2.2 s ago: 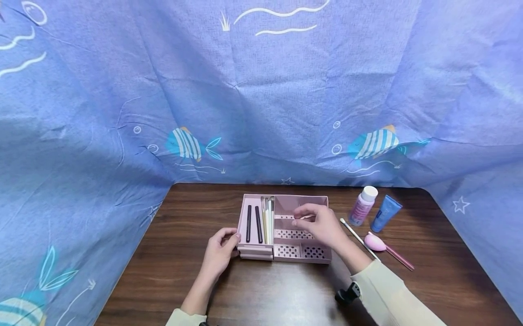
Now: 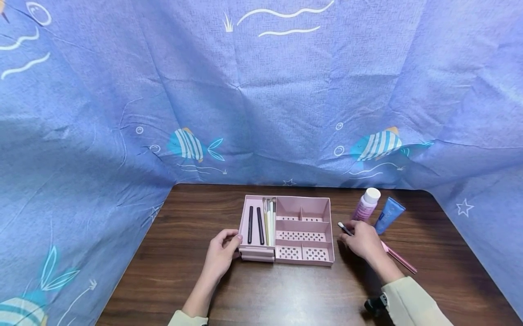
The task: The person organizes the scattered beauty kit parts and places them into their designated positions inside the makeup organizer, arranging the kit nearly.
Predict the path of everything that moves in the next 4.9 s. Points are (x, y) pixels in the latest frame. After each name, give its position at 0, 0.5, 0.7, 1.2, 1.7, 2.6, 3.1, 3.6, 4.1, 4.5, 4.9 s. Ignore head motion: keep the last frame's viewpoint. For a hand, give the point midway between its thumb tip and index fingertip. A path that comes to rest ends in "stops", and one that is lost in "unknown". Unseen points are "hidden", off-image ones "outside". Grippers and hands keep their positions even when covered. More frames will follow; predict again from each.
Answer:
white makeup brush: (357, 240) (354, 243) (354, 243) (354, 244) (352, 243) (351, 237) (341, 228) (326, 225) (302, 222) (283, 216) (273, 212)
right hand: (344, 232) (343, 238) (343, 239) (343, 238) (343, 237) (344, 221) (338, 212) (324, 208) (300, 206) (280, 200) (273, 196)

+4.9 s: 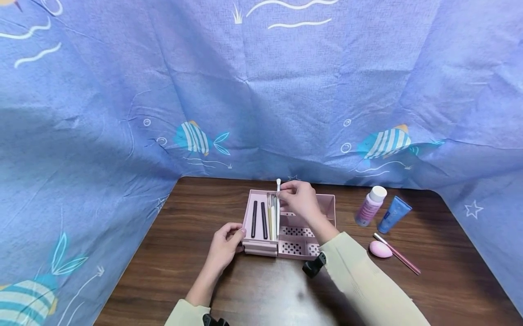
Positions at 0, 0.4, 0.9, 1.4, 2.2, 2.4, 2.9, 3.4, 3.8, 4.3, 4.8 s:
white makeup brush: (278, 208) (270, 210) (266, 217) stops
right hand: (278, 192) (271, 195) (267, 202) (265, 205) (265, 209) (265, 212) (261, 213) (272, 211) (289, 213) (308, 218) (323, 223)

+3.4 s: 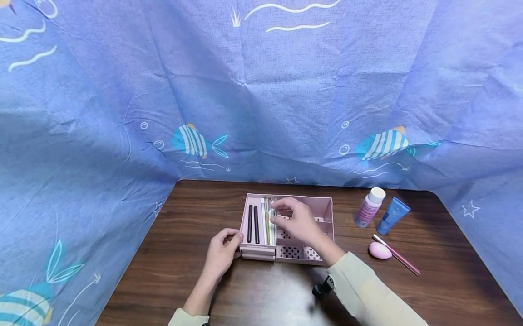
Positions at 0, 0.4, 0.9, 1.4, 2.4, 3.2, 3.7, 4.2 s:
right hand: (271, 214) (288, 215) (308, 220) (323, 225) (356, 237) (375, 242) (377, 252) (377, 251)

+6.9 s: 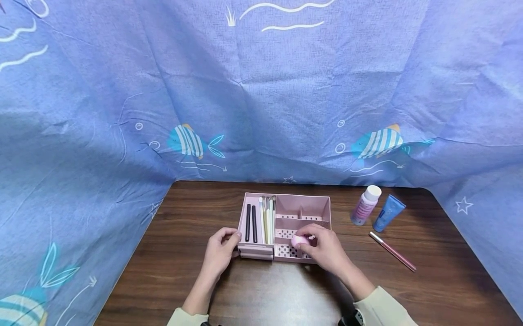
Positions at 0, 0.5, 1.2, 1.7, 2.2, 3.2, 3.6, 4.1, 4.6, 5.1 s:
pink makeup sponge: (301, 242) (291, 248) (287, 251) stops
right hand: (297, 243) (287, 251) (286, 253) (290, 250) (307, 247) (341, 242) (359, 241) (378, 247) (389, 250) (395, 249)

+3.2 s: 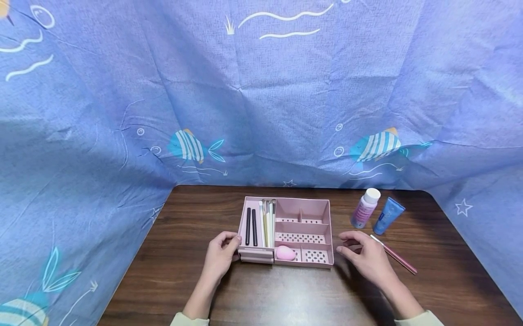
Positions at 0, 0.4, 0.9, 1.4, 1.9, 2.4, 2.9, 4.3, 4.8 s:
pink lip pencil with silver cap: (394, 254) (394, 254) (394, 254) (395, 254) (394, 253) (393, 250) (385, 245) (348, 226) (332, 223)
right hand: (341, 244) (359, 244) (378, 249) (389, 252) (395, 252) (395, 250) (384, 244) (344, 226) (329, 223)

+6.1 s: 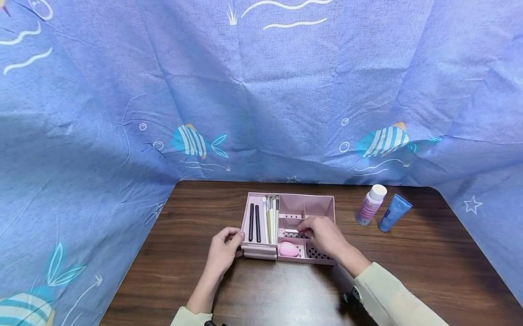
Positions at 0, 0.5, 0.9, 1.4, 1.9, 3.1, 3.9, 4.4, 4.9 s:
right hand: (303, 233) (303, 234) (303, 234) (305, 233) (311, 229) (362, 232) (390, 235) (401, 231) (398, 222)

